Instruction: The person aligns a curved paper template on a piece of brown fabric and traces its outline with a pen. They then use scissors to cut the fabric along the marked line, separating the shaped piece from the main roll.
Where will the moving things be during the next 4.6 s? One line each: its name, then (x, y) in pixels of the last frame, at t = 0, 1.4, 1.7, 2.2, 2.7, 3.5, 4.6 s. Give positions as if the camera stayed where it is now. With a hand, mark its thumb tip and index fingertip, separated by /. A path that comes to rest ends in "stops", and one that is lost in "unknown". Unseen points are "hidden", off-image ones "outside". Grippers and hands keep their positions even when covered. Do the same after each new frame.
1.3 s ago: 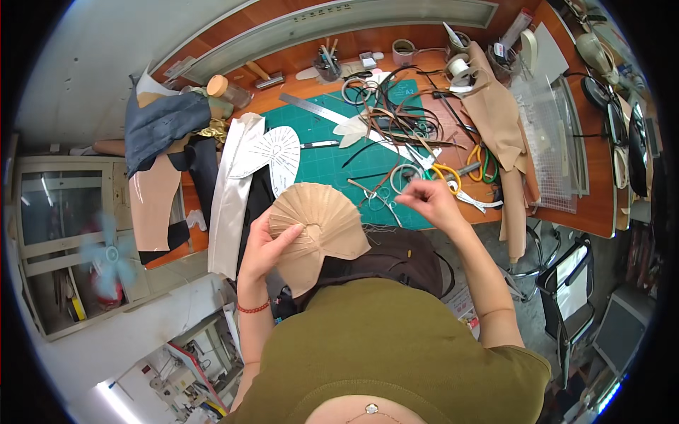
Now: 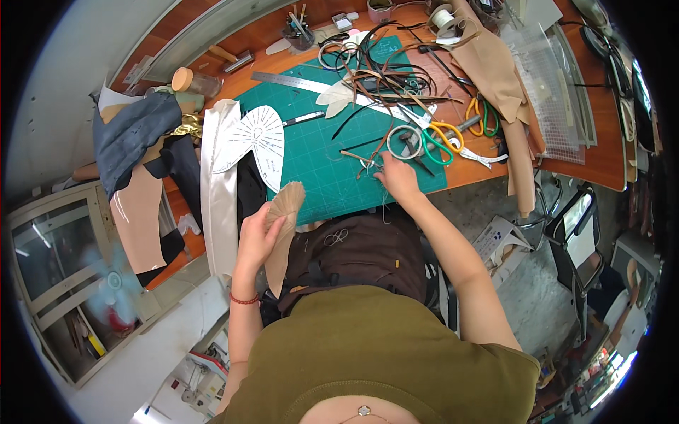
tan pleated fabric piece: (283, 225) (335, 184) (330, 165) stops
red thread snips: (378, 164) (483, 201) (473, 163) (483, 157) (514, 164) (415, 219) hidden
curved white paper template: (477, 158) (477, 158) (477, 156) (474, 159) (496, 157) (376, 223) (370, 244)
straight white paper strip with writing: hidden hidden hidden hidden hidden (397, 244) (382, 262)
left hand: (282, 219)/(279, 210) (312, 178)/(317, 164) (306, 169)/(290, 150) (337, 227)/(332, 211) (349, 231)/(347, 216) (384, 226)/(391, 223) (382, 233)/(387, 234)
right hand: (379, 173)/(383, 161) (472, 208)/(478, 199) (469, 166)/(473, 157) (480, 161)/(483, 156) (504, 164)/(507, 162) (394, 231)/(398, 229) outside

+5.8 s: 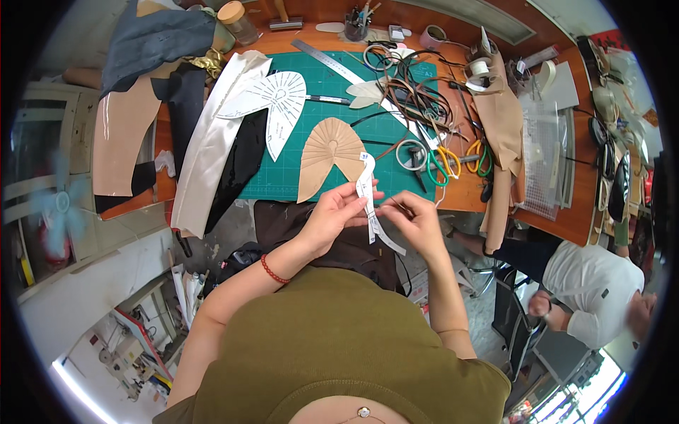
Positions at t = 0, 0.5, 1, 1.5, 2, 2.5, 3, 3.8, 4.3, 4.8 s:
red thread snips: (404, 210) (366, 211) (331, 209) (331, 209) (334, 205) (335, 203) (339, 205) (382, 175) (382, 160) (377, 172)
curved white paper template: (369, 204) (347, 203) (297, 196) (299, 195) (304, 194) (313, 196) (314, 203) (304, 203) (314, 195) (362, 178)
straight white paper strip with writing: (371, 225) (350, 228) (308, 207) (310, 202) (315, 202) (320, 211) (322, 215) (360, 182) (394, 145) (394, 145)
left hand: (365, 198)/(376, 185) (340, 206)/(344, 210) (298, 206)/(300, 208) (303, 209)/(304, 208) (309, 210)/(312, 210) (311, 211)/(311, 217) (314, 216)/(313, 222) (295, 195)/(300, 198) (309, 192)/(310, 195) (326, 165)/(331, 147)
right hand: (383, 210)/(387, 209) (346, 215)/(356, 216) (314, 216)/(321, 213) (316, 215)/(323, 212) (318, 213)/(325, 210) (318, 208)/(330, 209) (320, 215)/(328, 211) (358, 182)/(361, 182) (367, 160)/(367, 162) (361, 173)/(361, 174)

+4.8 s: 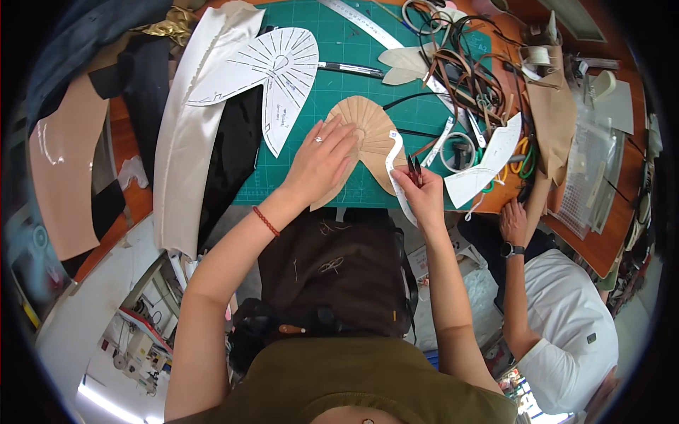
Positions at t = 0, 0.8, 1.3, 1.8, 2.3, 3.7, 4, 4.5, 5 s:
red thread snips: (415, 171) (391, 159) (393, 157) (397, 155) (399, 152) (392, 151) (394, 157) (436, 191) (436, 191)
curved white paper template: (395, 178) (373, 159) (373, 160) (376, 160) (376, 158) (377, 160) (378, 161) (391, 169) (391, 168)
left hand: (348, 160)/(357, 137) (347, 172)/(352, 145) (346, 169)/(362, 145) (348, 172)/(359, 134) (351, 171)/(360, 127) (349, 167)/(357, 124) (355, 181)/(371, 148) (354, 186)/(368, 149) (352, 189)/(370, 153)
right hand: (394, 171)/(394, 171) (380, 161)/(383, 157) (380, 162)/(385, 158) (382, 161)/(386, 158) (383, 160)/(387, 158) (381, 162)/(388, 157) (384, 165)/(391, 161) (418, 194)/(419, 194) (416, 186)/(418, 184)

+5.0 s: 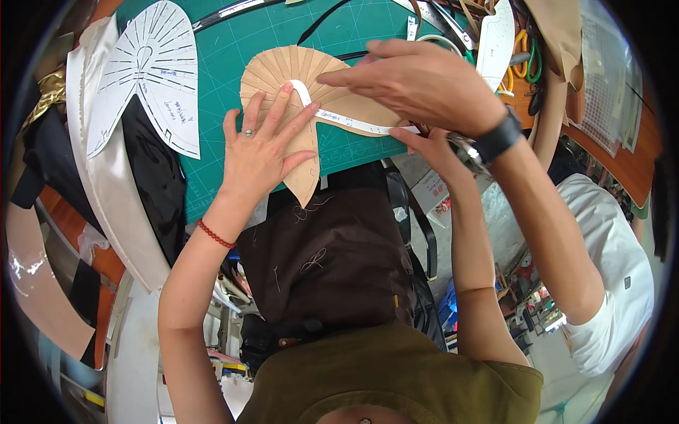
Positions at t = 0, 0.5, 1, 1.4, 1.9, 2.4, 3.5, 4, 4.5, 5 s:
red thread snips: (421, 129) (411, 161) (403, 183) (398, 197) (426, 201) (424, 185) (426, 181) (424, 183) (350, 103) (356, 106)
curved white paper template: (344, 121) (340, 128) (340, 128) (340, 128) (340, 128) (340, 128) (340, 128) (340, 128) (326, 124) (328, 126)
right hand: (391, 130)/(395, 125) (344, 99)/(317, 87) (400, 141)/(408, 140) (389, 201)/(398, 199) (420, 204)/(425, 203) (418, 188)/(425, 187) (420, 185)/(426, 186) (417, 184)/(427, 186) (349, 111)/(355, 104) (349, 112)/(357, 109)

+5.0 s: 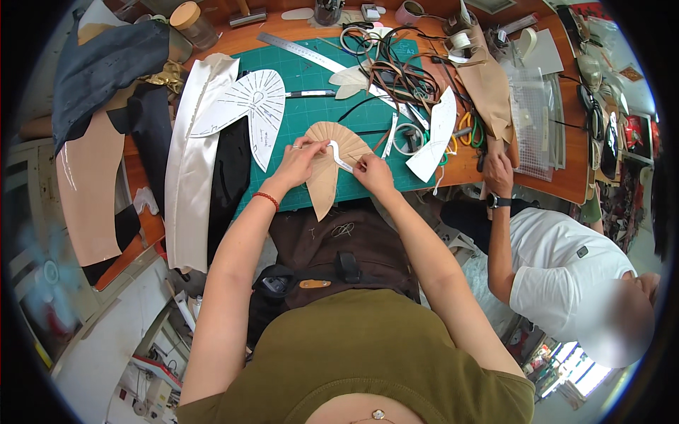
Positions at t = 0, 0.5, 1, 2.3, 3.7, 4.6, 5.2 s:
red thread snips: (361, 165) (361, 162) (377, 175) (389, 150) (378, 124) stops
straight white paper strip with writing: (390, 135) (390, 135) (390, 135) (395, 133) (378, 182) (379, 185) (342, 219)
left hand: (303, 164)/(328, 148) (314, 169)/(330, 147) (315, 172)/(334, 149) (330, 190)/(330, 149) (349, 172)/(356, 175) (352, 170)/(354, 174) (308, 210)/(306, 211)
right hand: (356, 168)/(361, 167) (356, 168)/(359, 167) (370, 178)/(379, 171) (379, 149)/(386, 155) (366, 150)/(365, 153) (362, 168)/(365, 173) (324, 215)/(325, 210)

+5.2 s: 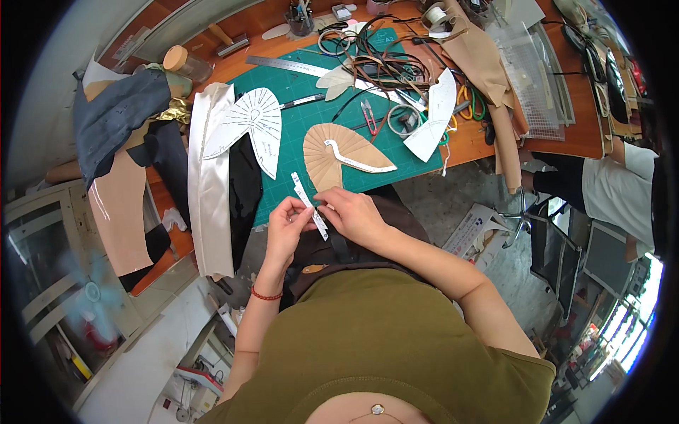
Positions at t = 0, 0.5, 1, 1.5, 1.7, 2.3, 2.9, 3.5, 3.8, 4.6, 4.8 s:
straight white paper strip with writing: (310, 206) (306, 204) (309, 202) (309, 187) (310, 185) (311, 188) (323, 191) (328, 195) (329, 197) hidden hidden
short white paper strip: hidden hidden hidden hidden hidden hidden (384, 161) (365, 175) (369, 180) (385, 136) (385, 103)
left hand: (310, 207)/(308, 208) (306, 204)/(305, 206) (307, 202)/(305, 203) (309, 191)/(309, 190) (315, 192)/(318, 190) (316, 192)/(319, 191) (323, 190)/(324, 192) (334, 193)/(336, 192) (334, 194)/(336, 192) (350, 195)/(342, 182) (348, 191)/(342, 164)
right hand: (323, 209)/(324, 205) (317, 213)/(321, 209) (320, 208)/(327, 203) (327, 200)/(333, 195) (328, 194)/(333, 191) (333, 189)/(339, 188) (384, 151)/(385, 149) (368, 192)/(365, 192) (371, 195)/(369, 195) (385, 146)/(389, 145) (387, 121)/(388, 114)

